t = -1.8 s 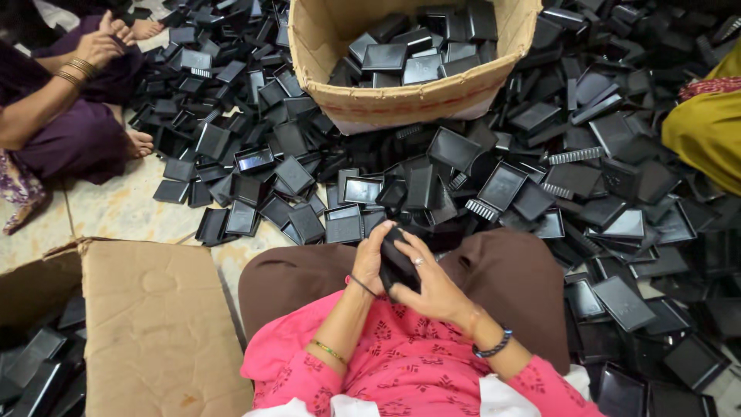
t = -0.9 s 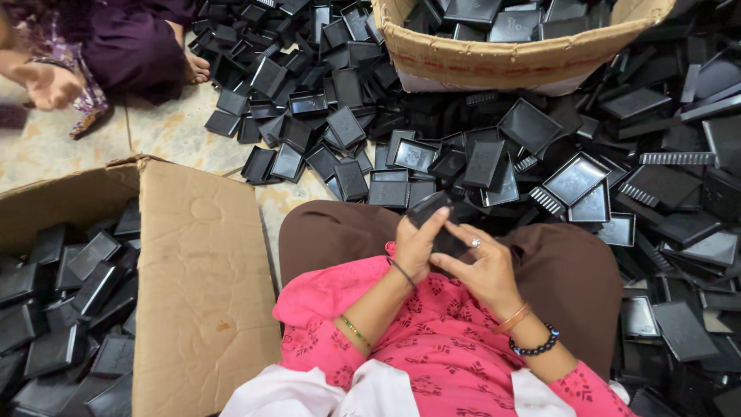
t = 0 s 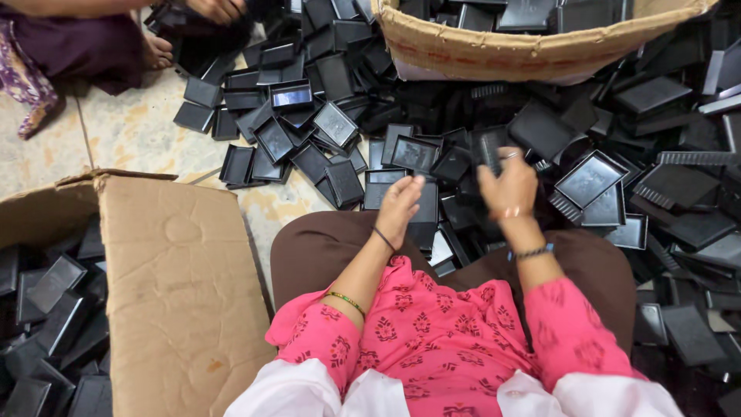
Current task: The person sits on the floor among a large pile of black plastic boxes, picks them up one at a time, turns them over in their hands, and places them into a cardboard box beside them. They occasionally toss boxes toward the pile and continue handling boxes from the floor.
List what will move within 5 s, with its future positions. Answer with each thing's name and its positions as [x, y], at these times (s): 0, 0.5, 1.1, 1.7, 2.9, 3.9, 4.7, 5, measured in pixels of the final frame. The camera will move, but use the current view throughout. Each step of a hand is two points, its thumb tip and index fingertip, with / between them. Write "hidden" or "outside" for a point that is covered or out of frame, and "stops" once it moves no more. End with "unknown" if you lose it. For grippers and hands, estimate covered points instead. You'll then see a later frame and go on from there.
black plastic box half: [424, 204] [412, 224] [409, 215] [420, 213] hidden hidden hidden hidden
black plastic box lid: [491, 153] [497, 210] [430, 208] hidden hidden hidden hidden hidden
black plastic box half: hidden hidden hidden hidden [388, 196] [418, 209] [484, 65] hidden
black plastic box lid: hidden hidden hidden hidden [452, 237] [426, 206] hidden hidden
left hand: [418, 182]/[415, 178] [416, 187]/[419, 190] [378, 176]/[413, 170] [420, 200]/[419, 175] [387, 191]/[374, 170] [372, 174]/[413, 173] [387, 175]/[384, 167] [393, 179]/[394, 175]
right hand: [476, 168]/[495, 157] [494, 216]/[497, 207] [427, 226]/[438, 196] [430, 232]/[431, 208] [445, 251]/[461, 223] [416, 226]/[429, 191] [498, 113]/[486, 119] [419, 258]/[410, 228]

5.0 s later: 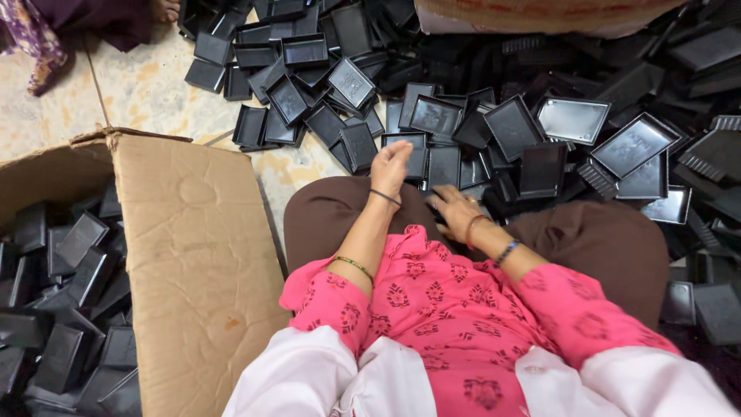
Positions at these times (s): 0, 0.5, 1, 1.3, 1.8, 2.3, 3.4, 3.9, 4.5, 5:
black plastic box half: [405, 160] [404, 161] [423, 162] [434, 197] [428, 184] [417, 182] hidden hidden hidden hidden
black plastic box lid: hidden hidden [501, 195] [499, 161] [452, 165] hidden hidden hidden hidden hidden
black plastic box half: hidden hidden hidden hidden hidden hidden [406, 167] [408, 172] [435, 192] [435, 174]
black plastic box lid: hidden hidden hidden hidden hidden hidden hidden hidden [462, 178] [441, 176]
left hand: [411, 144]/[412, 140] [420, 141]/[421, 142] [426, 150]/[424, 126] [445, 156]/[453, 164] [399, 136]/[438, 144] [379, 145]/[420, 152] [410, 145]/[397, 134] [402, 149]/[390, 145] [447, 156]/[452, 161] [394, 138]/[435, 136]
right hand: [435, 226]/[427, 196] [440, 228]/[448, 214] [486, 176]/[499, 185] [497, 169]/[494, 168] [442, 186]/[456, 155] [423, 216]/[440, 176] [486, 149]/[497, 143] [540, 149]/[564, 128] [490, 176]/[480, 175] [437, 200]/[450, 162]

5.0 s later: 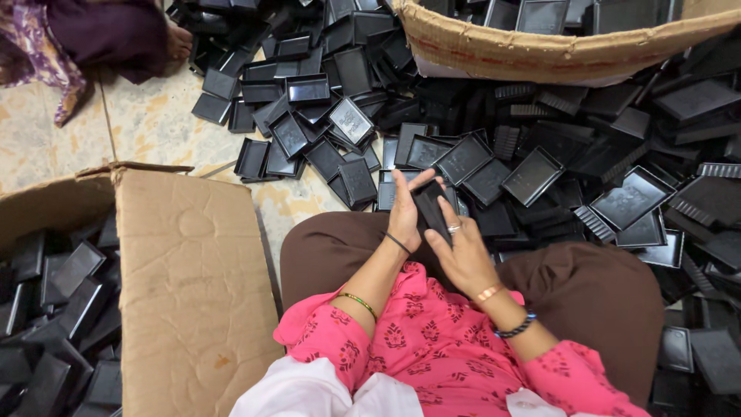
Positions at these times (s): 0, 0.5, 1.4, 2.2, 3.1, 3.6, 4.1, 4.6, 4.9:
black ribbed plastic box: hidden hidden [472, 219] [459, 213] [420, 218] [426, 210] [504, 68] hidden hidden
black plastic box half: hidden hidden hidden hidden hidden hidden hidden [507, 170] [438, 215]
left hand: [392, 173]/[432, 171] [433, 193]/[430, 167] [398, 173]/[405, 174] [442, 190]/[450, 202] [391, 180]/[416, 190] [395, 171]/[416, 187] [383, 169]/[408, 171] [421, 174]/[428, 182] [431, 188]/[443, 178]
right hand: [433, 235]/[446, 197] [448, 225]/[441, 207] [466, 249]/[484, 212] [478, 206]/[479, 191] [426, 246]/[439, 216] [439, 229]/[448, 210] [493, 125]/[506, 126] [510, 168]/[518, 157] [461, 213]/[462, 193]

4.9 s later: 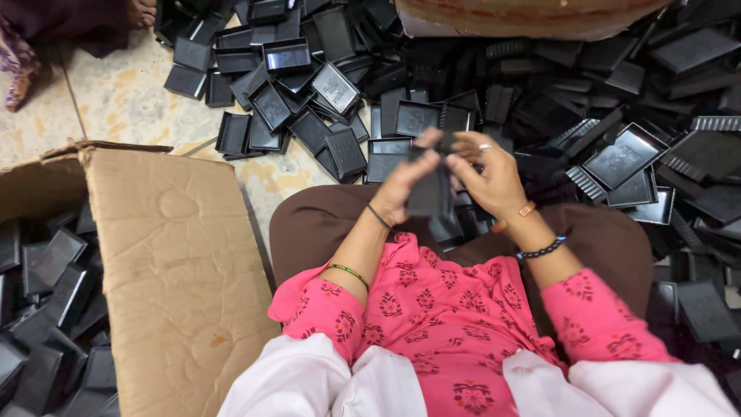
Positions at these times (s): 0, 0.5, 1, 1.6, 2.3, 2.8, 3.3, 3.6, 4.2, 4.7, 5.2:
black plastic box half: [430, 183] [401, 173] [424, 163] [468, 78] hidden hidden hidden hidden hidden hidden hidden
black plastic box lid: hidden [470, 175] [430, 163] hidden hidden hidden hidden hidden hidden hidden hidden
bunch of black plastic box halves: hidden hidden hidden hidden [332, 122] [502, 129] hidden hidden hidden hidden hidden
bunch of black plastic box halves: hidden hidden [249, 133] [249, 133] [249, 133] [249, 133] [264, 135] [275, 136] [464, 162] hidden hidden
bunch of black plastic box halves: hidden hidden hidden hidden hidden hidden hidden hidden [318, 52] [340, 62] [345, 70]
left hand: [421, 156]/[433, 145] [361, 136]/[395, 136] [406, 150]/[414, 135] [380, 116]/[391, 124] [331, 131]/[311, 134] [453, 149]/[449, 102] [254, 118]/[224, 150] [276, 143]/[267, 141] [433, 203]/[447, 158] [320, 74]/[293, 110] [325, 81]/[330, 89]
right hand: [452, 180]/[454, 160] [452, 196]/[464, 163] [421, 171]/[432, 148] [474, 107]/[477, 118] [342, 136]/[328, 86] [483, 161]/[479, 121] [291, 113]/[318, 139] [294, 130]/[315, 135] [504, 178]/[516, 155] [381, 77]/[391, 38] [392, 81]/[388, 30]

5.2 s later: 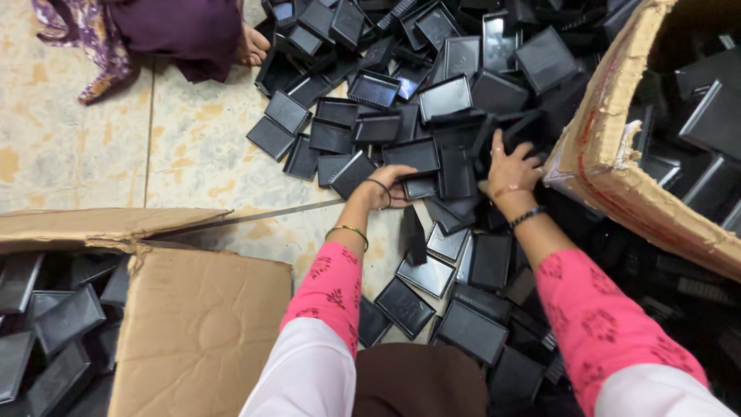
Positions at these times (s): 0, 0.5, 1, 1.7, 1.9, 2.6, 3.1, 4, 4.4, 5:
bunch of black plastic box halves: [446, 170] [458, 178] [469, 237] hidden hidden hidden hidden hidden hidden hidden
black plastic box half: hidden hidden hidden [436, 244] [432, 229] [645, 275] hidden hidden hidden hidden
black plastic box: hidden hidden hidden hidden hidden [484, 236] outside [565, 400] [545, 403] [660, 327]
left hand: [416, 168]/[417, 175] [453, 175]/[439, 173] [465, 239]/[462, 222] [417, 281]/[397, 246] [354, 311]/[296, 287] [502, 269]/[503, 254] [523, 387]/[530, 345] [555, 346]/[561, 341] [511, 333]/[547, 327] [489, 325]/[508, 305]
right hand: [485, 185]/[502, 133] [489, 183]/[480, 155] [506, 241]/[496, 213] [633, 355]/[646, 321] [405, 228]/[410, 215] [631, 325]/[639, 313] outside outside/[597, 377] outside/[565, 397] [644, 398]/[638, 388]

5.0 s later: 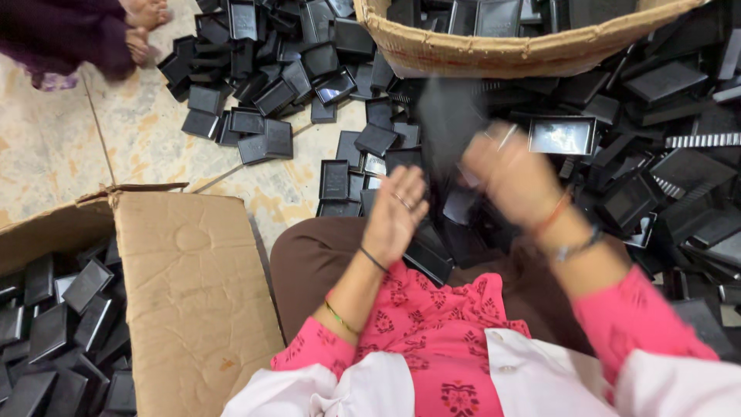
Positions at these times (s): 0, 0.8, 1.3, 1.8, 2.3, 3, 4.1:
black plastic box half: hidden [390, 218] [423, 240] [424, 220] [453, 83] hidden hidden
black plastic box lid: hidden [456, 209] [446, 202] [430, 222] hidden hidden hidden
black plastic box: hidden hidden hidden hidden hidden [409, 217] [426, 228]
left hand: [387, 187]/[407, 177] [380, 186]/[382, 184] [415, 188]/[431, 191] [409, 193]/[416, 177] [367, 175]/[384, 166] [403, 191]/[399, 168] [378, 193]/[415, 181]
right hand: [463, 170]/[458, 166] [449, 211]/[447, 188] [437, 229]/[460, 189] [429, 242]/[439, 204] [456, 154]/[458, 144] [440, 206]/[452, 186] [423, 248]/[433, 216]

